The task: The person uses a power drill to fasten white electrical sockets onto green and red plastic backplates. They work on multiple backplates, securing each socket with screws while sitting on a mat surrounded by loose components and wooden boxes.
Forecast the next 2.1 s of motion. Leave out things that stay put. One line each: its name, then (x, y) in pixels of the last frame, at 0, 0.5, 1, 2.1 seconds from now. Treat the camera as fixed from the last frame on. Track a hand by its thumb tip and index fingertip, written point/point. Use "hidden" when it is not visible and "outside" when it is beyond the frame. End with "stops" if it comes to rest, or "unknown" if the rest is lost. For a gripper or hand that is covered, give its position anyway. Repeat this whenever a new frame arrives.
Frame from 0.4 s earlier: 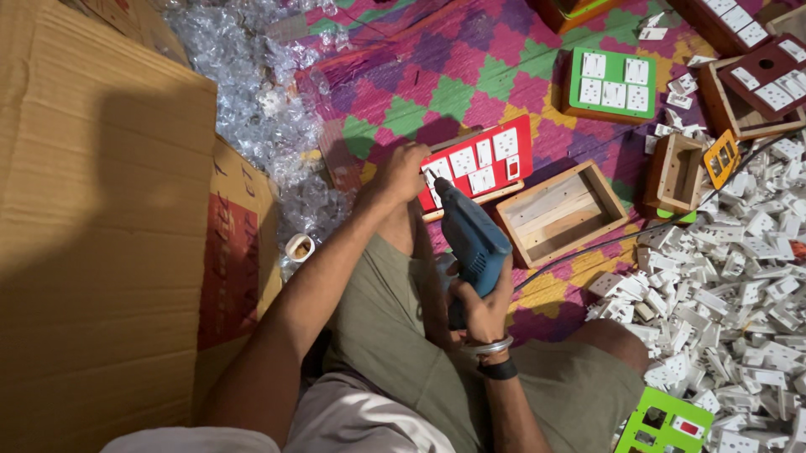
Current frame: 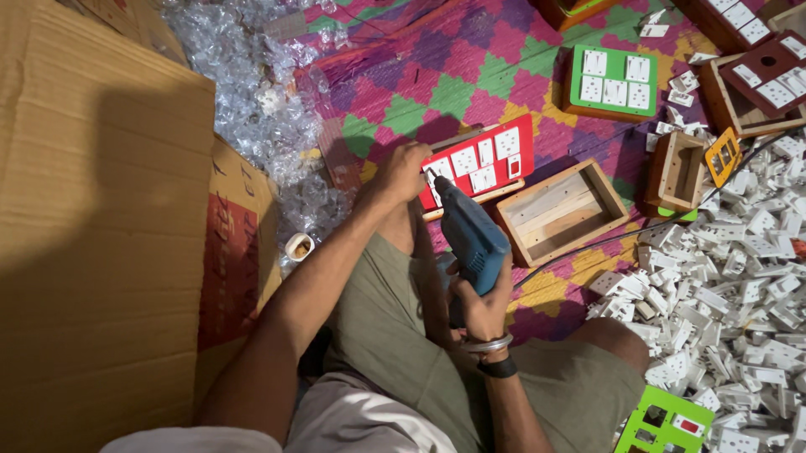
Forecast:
blue power drill: (474, 237) (514, 242) (576, 247) (561, 241)
left hand: (422, 173)/(429, 153) (443, 170)/(434, 152) (536, 150)/(515, 139) (528, 132)/(485, 146)
right hand: (456, 282)/(487, 237) (492, 283)/(521, 248) (558, 279)/(559, 254) (543, 266)/(539, 249)

